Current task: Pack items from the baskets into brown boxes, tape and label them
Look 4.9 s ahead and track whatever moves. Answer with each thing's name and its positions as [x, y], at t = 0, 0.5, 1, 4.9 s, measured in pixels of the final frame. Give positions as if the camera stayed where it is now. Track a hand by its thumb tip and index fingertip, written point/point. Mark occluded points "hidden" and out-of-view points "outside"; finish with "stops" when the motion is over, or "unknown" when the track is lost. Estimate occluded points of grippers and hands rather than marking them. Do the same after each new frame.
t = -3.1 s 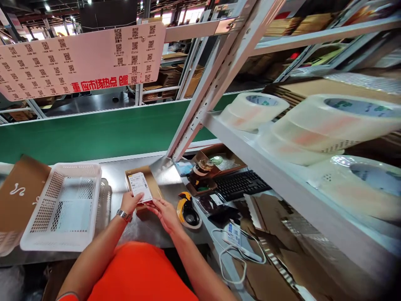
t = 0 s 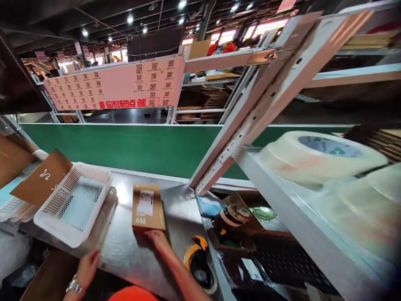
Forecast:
small brown cardboard box: [148, 209] [66, 144] stops
white shipping label: [145, 202] [76, 140] stops
empty white plastic basket: [75, 201] [105, 197] [140, 192] hidden
right hand: [146, 234]/[146, 232] [142, 208]/[141, 200] [141, 243]/[141, 226] unknown

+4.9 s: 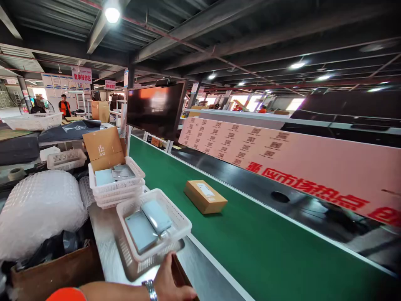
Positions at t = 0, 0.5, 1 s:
brown folding box with logo: hidden [204, 291] outside

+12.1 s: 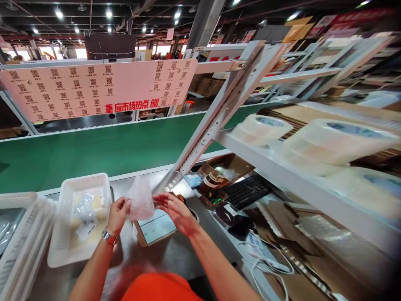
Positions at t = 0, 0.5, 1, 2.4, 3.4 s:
bubble wrap pouch: [140, 199] [138, 214] [146, 213] [136, 200] [161, 223]
left hand: [133, 199]/[133, 202] [130, 201]/[128, 202] [132, 199]/[128, 205] [125, 208]/[114, 189] [150, 208]/[148, 220]
right hand: [167, 199]/[159, 196] [152, 203]/[151, 206] [158, 195]/[163, 192] [147, 192]/[146, 194] [169, 218]/[158, 219]

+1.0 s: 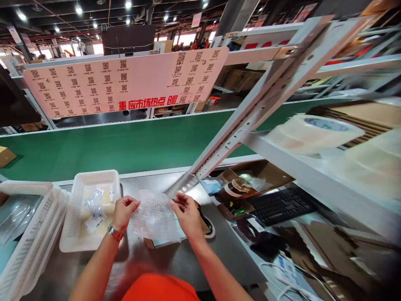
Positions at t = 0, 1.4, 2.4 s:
bubble wrap pouch: [155, 217] [144, 202] [170, 228]
left hand: [141, 200]/[136, 205] [133, 209]/[123, 187] [159, 211]/[156, 223]
right hand: [168, 199]/[174, 197] [157, 194]/[156, 196] [179, 225]/[167, 224]

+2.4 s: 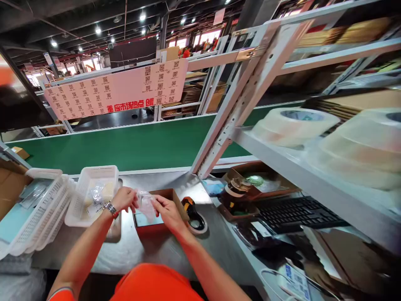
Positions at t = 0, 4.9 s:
brown folding box with logo: [158, 215] [148, 215]
bubble wrap pouch: [146, 205] [153, 215]
left hand: [140, 192]/[137, 202] [152, 219]/[155, 210]
right hand: [149, 199]/[145, 202] [157, 214]/[159, 204]

